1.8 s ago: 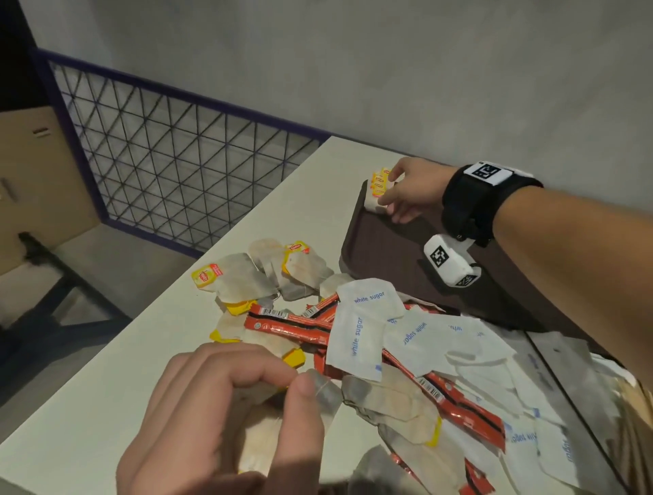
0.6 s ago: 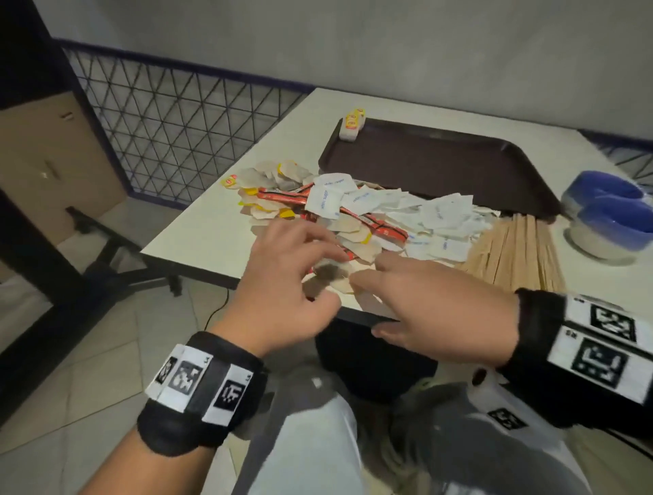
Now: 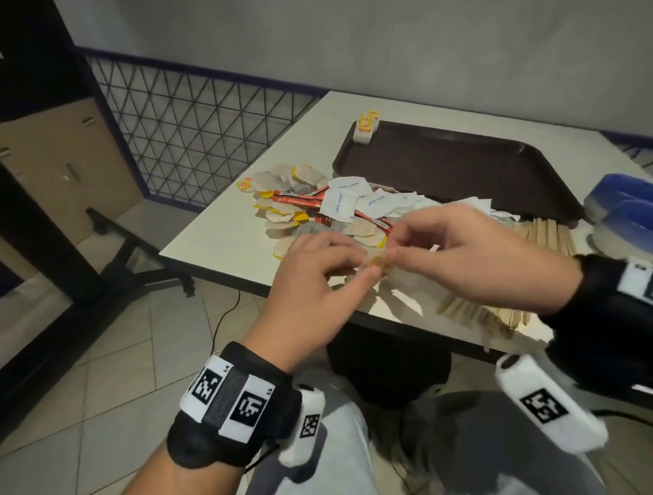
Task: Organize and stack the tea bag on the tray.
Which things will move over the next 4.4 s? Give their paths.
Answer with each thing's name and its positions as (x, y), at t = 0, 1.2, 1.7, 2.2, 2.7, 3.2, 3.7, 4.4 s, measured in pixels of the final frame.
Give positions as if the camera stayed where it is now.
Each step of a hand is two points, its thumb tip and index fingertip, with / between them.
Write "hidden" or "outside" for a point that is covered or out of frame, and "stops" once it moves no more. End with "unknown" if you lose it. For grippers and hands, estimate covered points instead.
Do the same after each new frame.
tea bag with yellow tag: (373, 264) (363, 139) (362, 136) stops
small bunch of tea bags: (365, 233) (365, 233) (365, 233) (365, 233) (352, 236) (356, 210) (404, 258) (387, 250)
left hand: (380, 266)/(378, 267) (310, 216)/(304, 215) (311, 211)/(306, 213) (305, 212)/(304, 215) (307, 214)/(305, 217) (319, 212)/(297, 175) (390, 247)/(391, 241) (380, 247)/(389, 237)
right hand: (383, 254)/(387, 263) (363, 132)/(364, 131) (368, 140)/(366, 123) (350, 202)/(359, 198) (361, 255)/(380, 241) (373, 194)/(387, 204) (396, 231)/(386, 253) (411, 231)/(398, 241)

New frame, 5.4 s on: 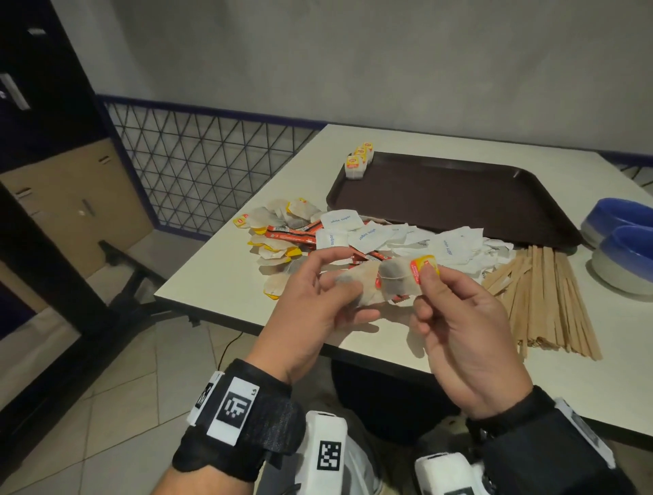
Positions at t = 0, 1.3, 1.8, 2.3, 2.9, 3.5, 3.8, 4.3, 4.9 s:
small bunch of tea bags: (382, 281) (372, 282) (378, 290) (384, 291) (376, 296) (372, 284) (376, 263) (374, 169) (355, 171)
left hand: (359, 286)/(357, 254) (370, 297)/(365, 262) (395, 302)/(376, 263) (358, 283)/(363, 260) (362, 277)/(363, 257) (384, 300)/(372, 264) (358, 274)/(338, 240) (276, 232)/(270, 232) (269, 242)/(266, 240)
right hand: (423, 276)/(413, 271) (403, 284)/(391, 278) (406, 281)/(399, 268) (409, 281)/(404, 276) (394, 288)/(391, 271) (394, 284)/(384, 272) (389, 258)/(382, 261) (376, 167)/(375, 167) (357, 172)/(360, 168)

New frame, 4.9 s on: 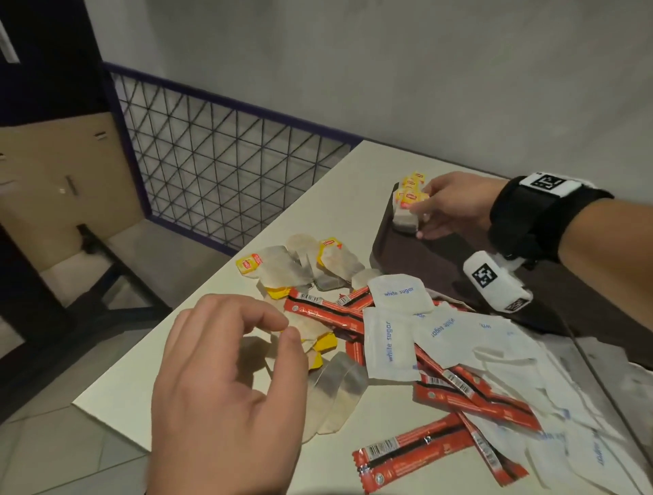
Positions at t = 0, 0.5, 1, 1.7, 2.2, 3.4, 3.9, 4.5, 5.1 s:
small bunch of tea bags: (333, 393) (333, 393) (333, 393) (285, 415) (296, 406) (460, 430) (465, 421) (474, 435) (471, 451)
left hand: (295, 338)/(292, 341) (295, 340)/(294, 345) (271, 347)/(285, 338) (217, 357)/(212, 312) (229, 353)/(247, 336) (466, 446)/(454, 396) (459, 434)/(414, 348) (474, 454)/(481, 456) (469, 462)/(482, 467)
right hand: (412, 212)/(416, 207) (411, 230)/(414, 198) (415, 210)/(420, 198) (275, 449)/(297, 423) (340, 414)/(297, 418) (527, 487)/(479, 430) (522, 428)/(498, 404) (520, 440)/(496, 385) (516, 457)/(488, 447)

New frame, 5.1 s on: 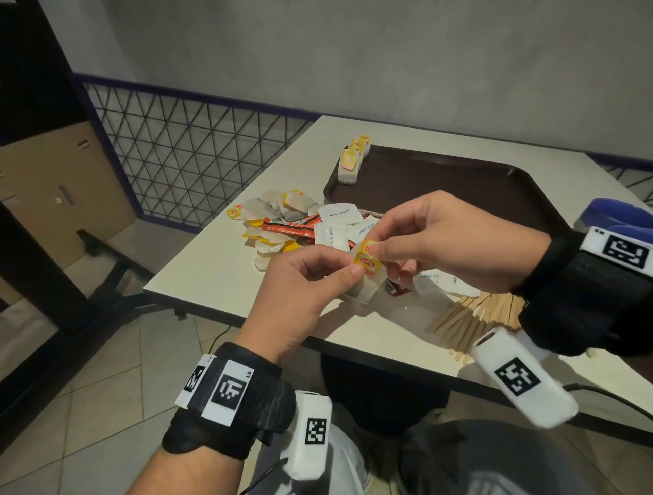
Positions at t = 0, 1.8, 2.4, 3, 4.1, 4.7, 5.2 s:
small bunch of tea bags: (366, 272) hidden hidden hidden (383, 148) stops

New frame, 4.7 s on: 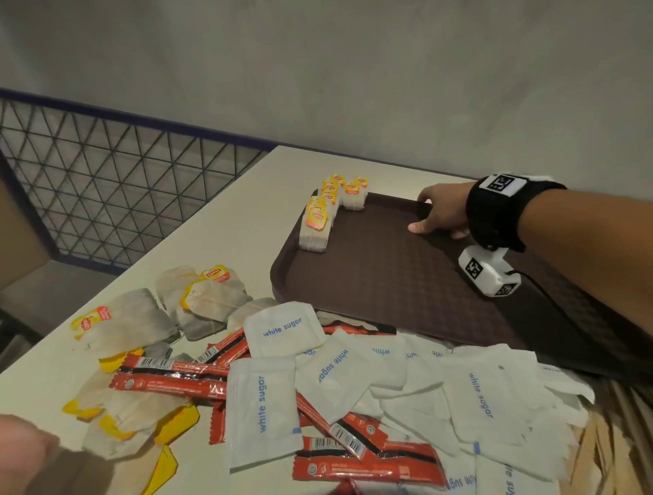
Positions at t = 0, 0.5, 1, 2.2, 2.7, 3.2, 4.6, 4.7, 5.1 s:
small bunch of tea bags: (133, 413) (133, 413) (127, 411) (165, 360) (310, 459) outside outside outside outside

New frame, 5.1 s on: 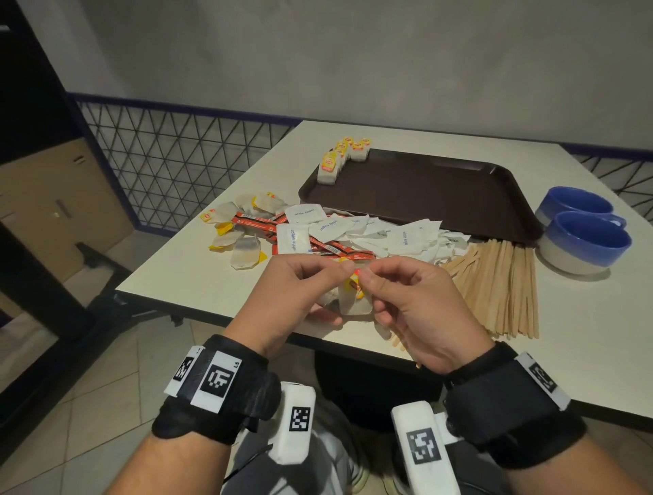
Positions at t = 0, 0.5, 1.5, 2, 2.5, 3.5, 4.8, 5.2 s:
small bunch of tea bags: (350, 292) (347, 285) (320, 256) (326, 259) (339, 280) (341, 294) (369, 282) (361, 276)
left hand: (351, 268)/(358, 281) (340, 260)/(352, 271) (297, 232)/(314, 236) (305, 235)/(323, 243) (326, 253)/(339, 265) (332, 259)/(347, 280) (349, 276)/(344, 264) (357, 292)/(351, 283)
right hand: (363, 278)/(360, 276) (362, 277)/(363, 278) (371, 274)/(358, 267) (382, 276)/(365, 267) (362, 258)/(357, 247) (338, 274)/(343, 267) (381, 276)/(378, 276) (363, 272)/(359, 267)

